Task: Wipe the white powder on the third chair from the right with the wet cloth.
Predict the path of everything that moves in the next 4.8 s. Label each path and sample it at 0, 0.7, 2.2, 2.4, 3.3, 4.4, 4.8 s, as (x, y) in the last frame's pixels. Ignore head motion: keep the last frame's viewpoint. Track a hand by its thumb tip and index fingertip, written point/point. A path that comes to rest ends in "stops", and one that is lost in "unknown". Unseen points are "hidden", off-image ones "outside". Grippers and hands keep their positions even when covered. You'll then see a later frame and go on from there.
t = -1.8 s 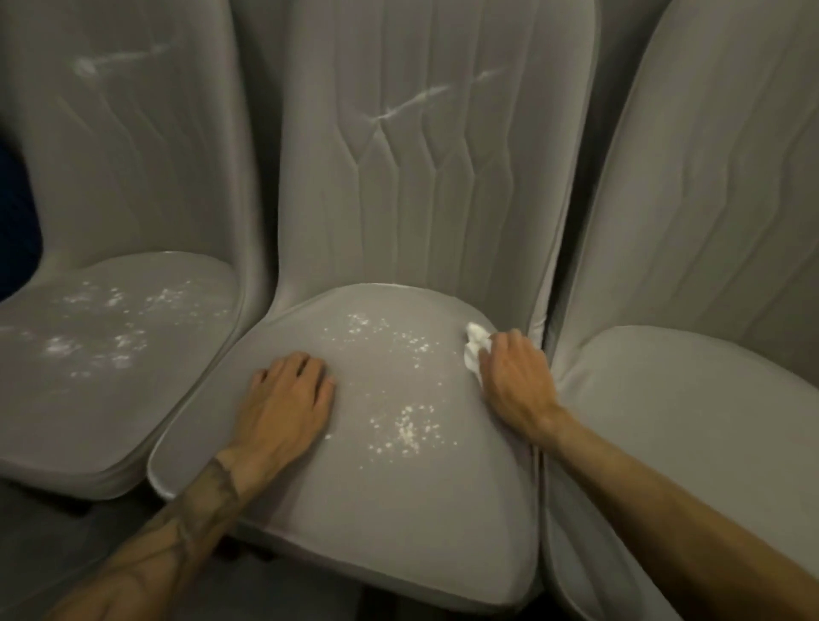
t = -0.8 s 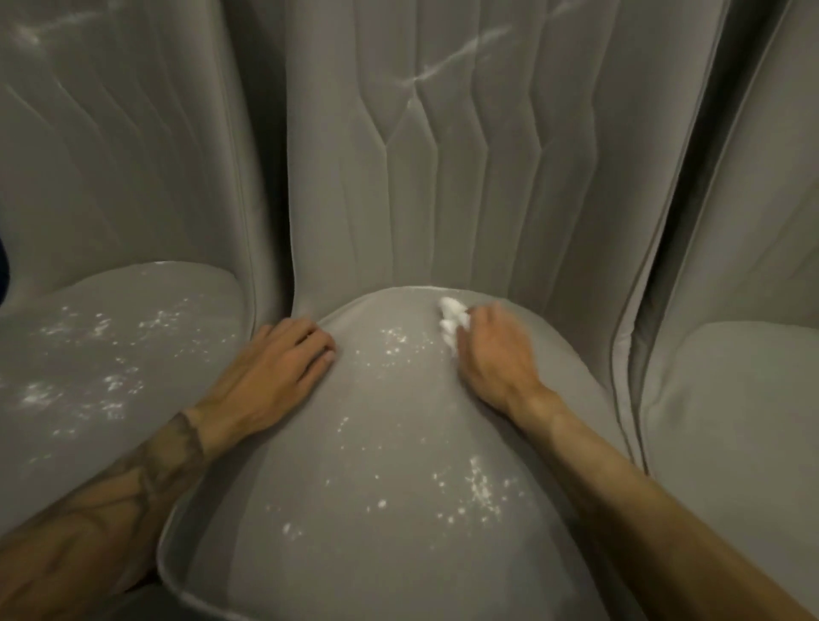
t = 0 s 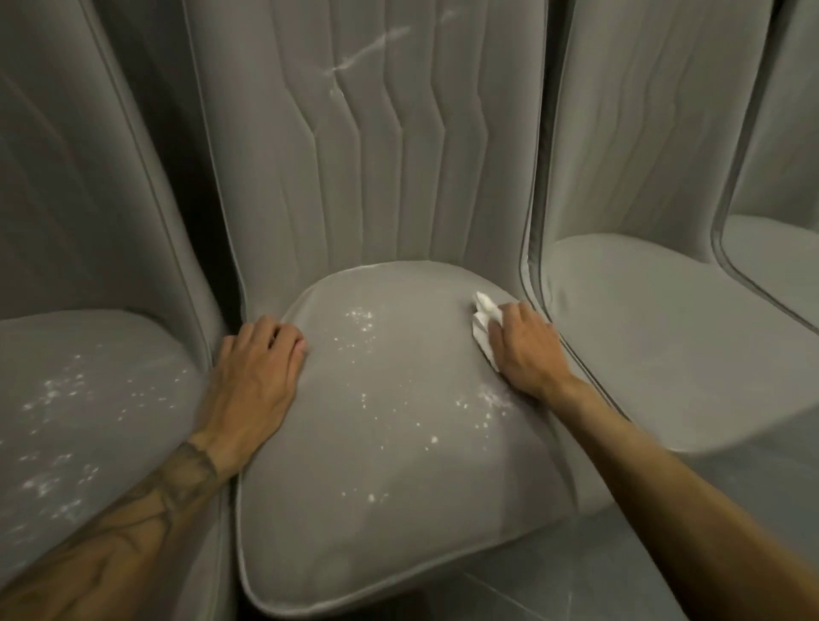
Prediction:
white wet cloth: (485, 323) (489, 351) (369, 440) (400, 413) (259, 529) (470, 373) (443, 330)
left hand: (296, 343)/(292, 352) (296, 342)/(291, 350) (251, 438)/(231, 408) (251, 438)/(230, 407) (235, 434)/(231, 408) (245, 434)/(232, 412) (269, 387)/(256, 367)
right hand: (497, 320)/(506, 319) (497, 352)/(505, 354) (374, 442)/(395, 441) (411, 422)/(423, 423) (273, 560)/(284, 532) (481, 377)/(496, 375) (449, 335)/(466, 329)

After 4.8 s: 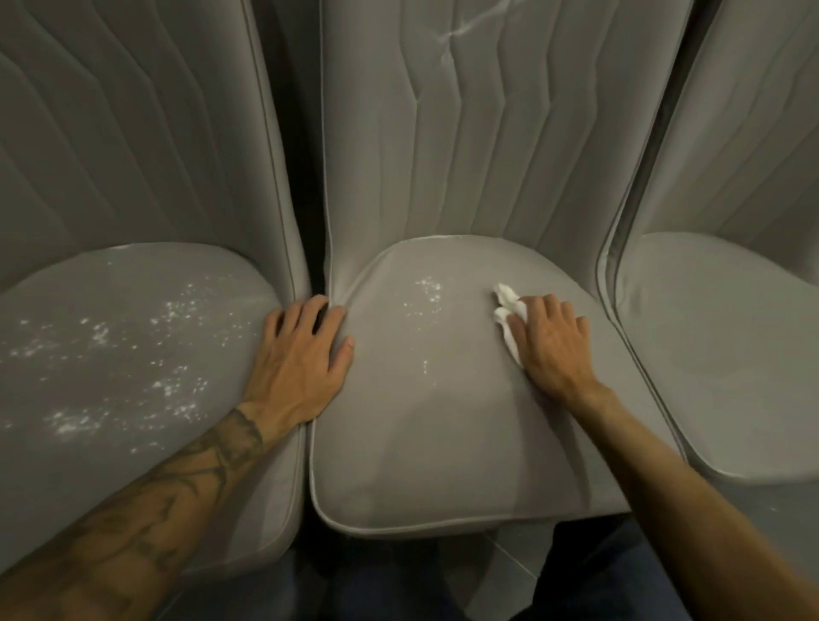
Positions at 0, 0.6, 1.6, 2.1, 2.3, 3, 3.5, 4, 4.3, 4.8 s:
white wet cloth: (508, 312) (452, 277) (439, 252) (420, 266) (451, 257) (445, 253) (438, 266) (403, 272) (397, 286) (427, 304)
right hand: (514, 318)/(530, 315) (454, 279)/(465, 284) (434, 253)/(444, 246) (427, 264)/(435, 265) (459, 260)/(461, 252) (458, 262)/(456, 240) (450, 268)/(446, 255) (416, 271)/(410, 251) (406, 282)/(401, 264) (423, 283)/(427, 286)

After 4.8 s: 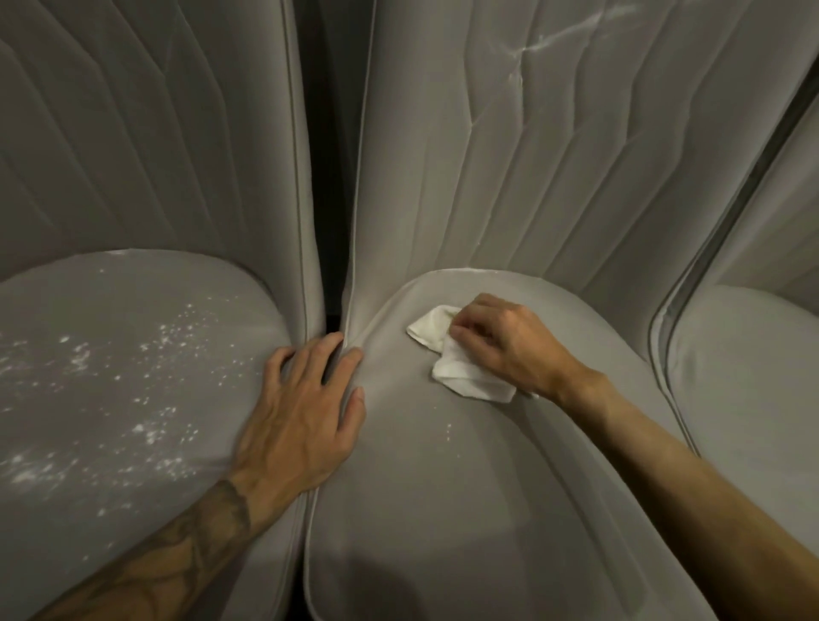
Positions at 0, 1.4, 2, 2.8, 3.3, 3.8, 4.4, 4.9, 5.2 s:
white wet cloth: (457, 355) (447, 413) (388, 463) (529, 293) (487, 277) (423, 279) (428, 288) (544, 291) (416, 289)
right hand: (455, 331)/(458, 333) (452, 405)/(454, 392) (398, 477)/(407, 457) (540, 295)/(554, 299) (492, 279)/(496, 271) (433, 284)/(431, 277) (433, 290)/(439, 281) (549, 290)/(562, 291) (419, 286)/(419, 275)

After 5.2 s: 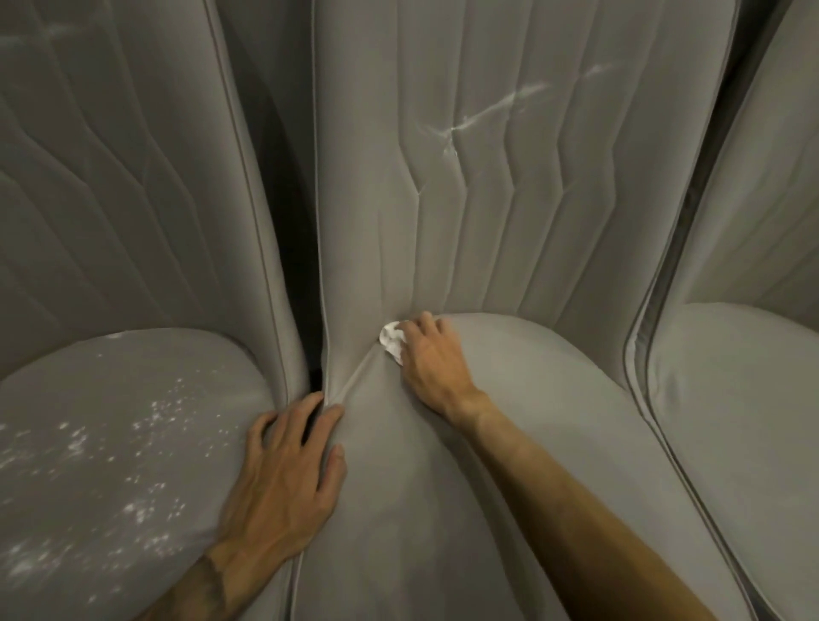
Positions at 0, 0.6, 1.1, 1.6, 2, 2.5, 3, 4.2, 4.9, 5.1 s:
white wet cloth: (393, 341) (433, 314) (606, 31) (578, 40) (587, 20) (487, 101) (508, 66) (485, 186) (424, 58) (430, 57)
left hand: (333, 448)/(331, 412) (346, 396)/(343, 370) (396, 81)/(387, 1) (393, 83)/outside (390, 83)/(373, 2) (384, 80)/outside (385, 86)/outside (377, 83)/(364, 1) (375, 80)/outside (367, 69)/outside
right hand: (395, 338)/(396, 326) (451, 297)/(448, 302) (625, 23)/(651, 2) (577, 53)/(608, 31) (581, 34)/(611, 15) (492, 107)/(509, 87) (520, 64)/(537, 36) (492, 192)/(508, 167) (431, 79)/(450, 42) (435, 61)/(454, 30)

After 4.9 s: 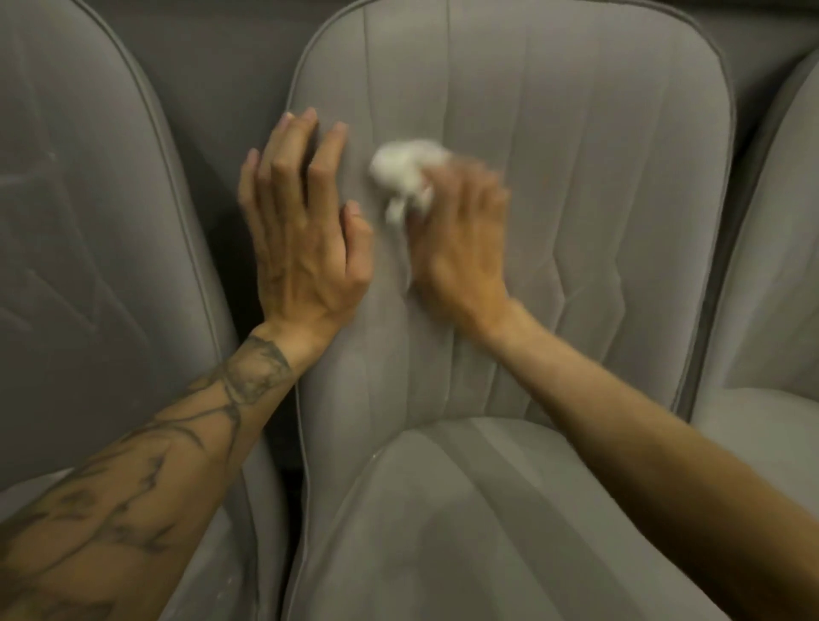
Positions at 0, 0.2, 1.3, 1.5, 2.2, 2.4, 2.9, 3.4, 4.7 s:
white wet cloth: (404, 178) (410, 178) (369, 332) (392, 297) (399, 360) (520, 238) (545, 268) (424, 390) (401, 450)
left hand: (351, 206)/(324, 124) (341, 197)/(313, 122) (336, 201)/(314, 130) (335, 200)/(313, 129) (333, 200)/(307, 130) (334, 197)/(304, 129) (337, 199)/(313, 148) (330, 202)/(286, 154) (325, 575)/(320, 524)
right hand: (413, 198)/(431, 163) (416, 181)/(434, 152) (370, 337)/(376, 311) (403, 296)/(403, 268) (404, 364)/(406, 339) (527, 243)/(546, 223) (548, 274)/(575, 256) (431, 393)/(434, 375) (413, 443)/(411, 430)

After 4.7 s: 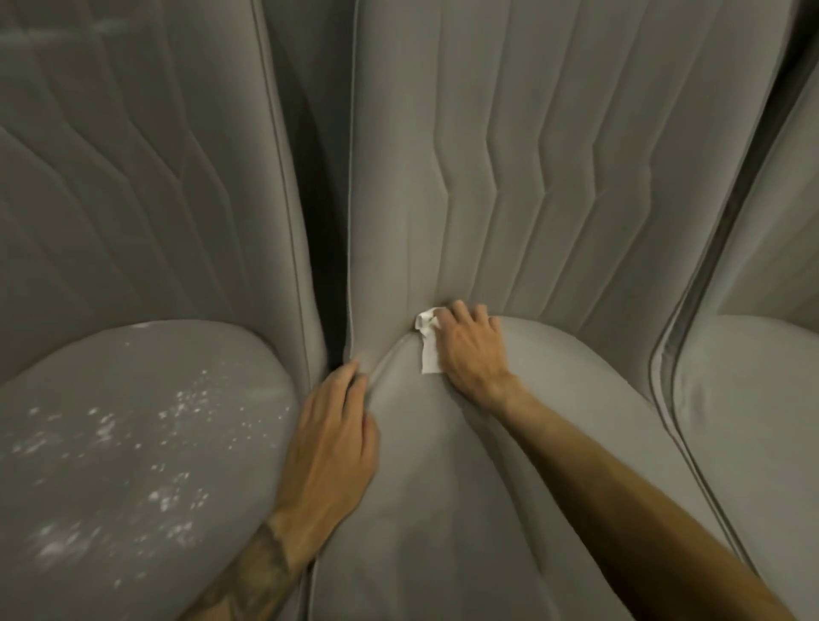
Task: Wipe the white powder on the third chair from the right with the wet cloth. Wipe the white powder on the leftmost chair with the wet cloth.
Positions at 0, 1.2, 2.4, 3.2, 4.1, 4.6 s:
white wet cloth: (429, 334) (284, 457) (202, 365) (177, 349) (245, 425) (157, 461)
left hand: (366, 410)/(361, 377) (270, 506)/(277, 467) outside outside outside outside
right hand: (440, 328)/(438, 320) (293, 468)/(290, 441) (206, 366)/(225, 354) (186, 352)/(209, 338) (247, 430)/(273, 409) (149, 472)/(180, 438)

